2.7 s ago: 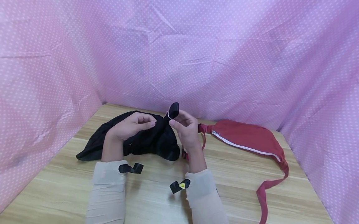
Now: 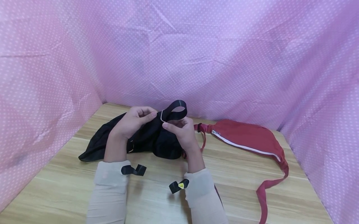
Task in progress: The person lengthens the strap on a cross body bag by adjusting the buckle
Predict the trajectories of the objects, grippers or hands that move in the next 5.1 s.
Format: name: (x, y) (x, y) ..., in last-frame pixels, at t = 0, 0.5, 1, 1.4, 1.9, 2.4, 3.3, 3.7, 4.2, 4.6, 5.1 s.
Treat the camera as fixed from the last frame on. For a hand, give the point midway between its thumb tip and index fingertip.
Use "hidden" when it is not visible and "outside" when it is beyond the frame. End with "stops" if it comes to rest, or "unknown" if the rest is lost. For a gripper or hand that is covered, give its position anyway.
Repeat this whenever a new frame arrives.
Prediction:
left hand: (155, 115) (148, 123) (151, 120) (158, 115) (155, 113) (154, 119) (158, 116) (150, 124) (152, 121) stops
right hand: (163, 121) (166, 117) (170, 117) (165, 119) (165, 120) (168, 119) (164, 120) stops

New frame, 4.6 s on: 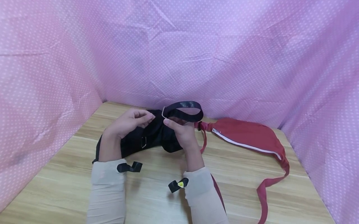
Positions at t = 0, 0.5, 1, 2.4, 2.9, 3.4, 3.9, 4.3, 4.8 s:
left hand: (151, 118) (152, 117) (153, 111) (156, 110) (159, 108) (155, 105) stops
right hand: (166, 117) (163, 118) (162, 118) (162, 118) (161, 123) (158, 131) (160, 128) (157, 134) (161, 128)

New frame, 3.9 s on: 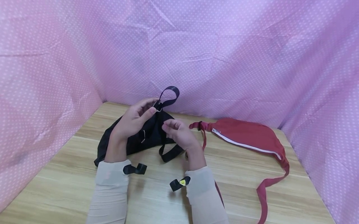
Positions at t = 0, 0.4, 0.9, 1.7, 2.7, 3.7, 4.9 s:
left hand: (155, 105) (154, 105) (152, 105) (152, 104) (158, 115) (158, 112) (157, 124)
right hand: (160, 127) (157, 134) (161, 127) (160, 127) (163, 116) (166, 123) (164, 121)

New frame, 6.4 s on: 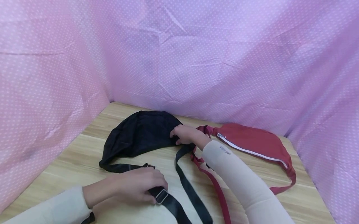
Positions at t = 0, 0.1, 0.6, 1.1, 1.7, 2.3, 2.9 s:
left hand: (160, 199) (159, 205) (147, 193) (144, 195) (129, 163) (121, 168) (109, 148)
right hand: (172, 142) (172, 142) (171, 138) (169, 135) (160, 146) (148, 192) (157, 189)

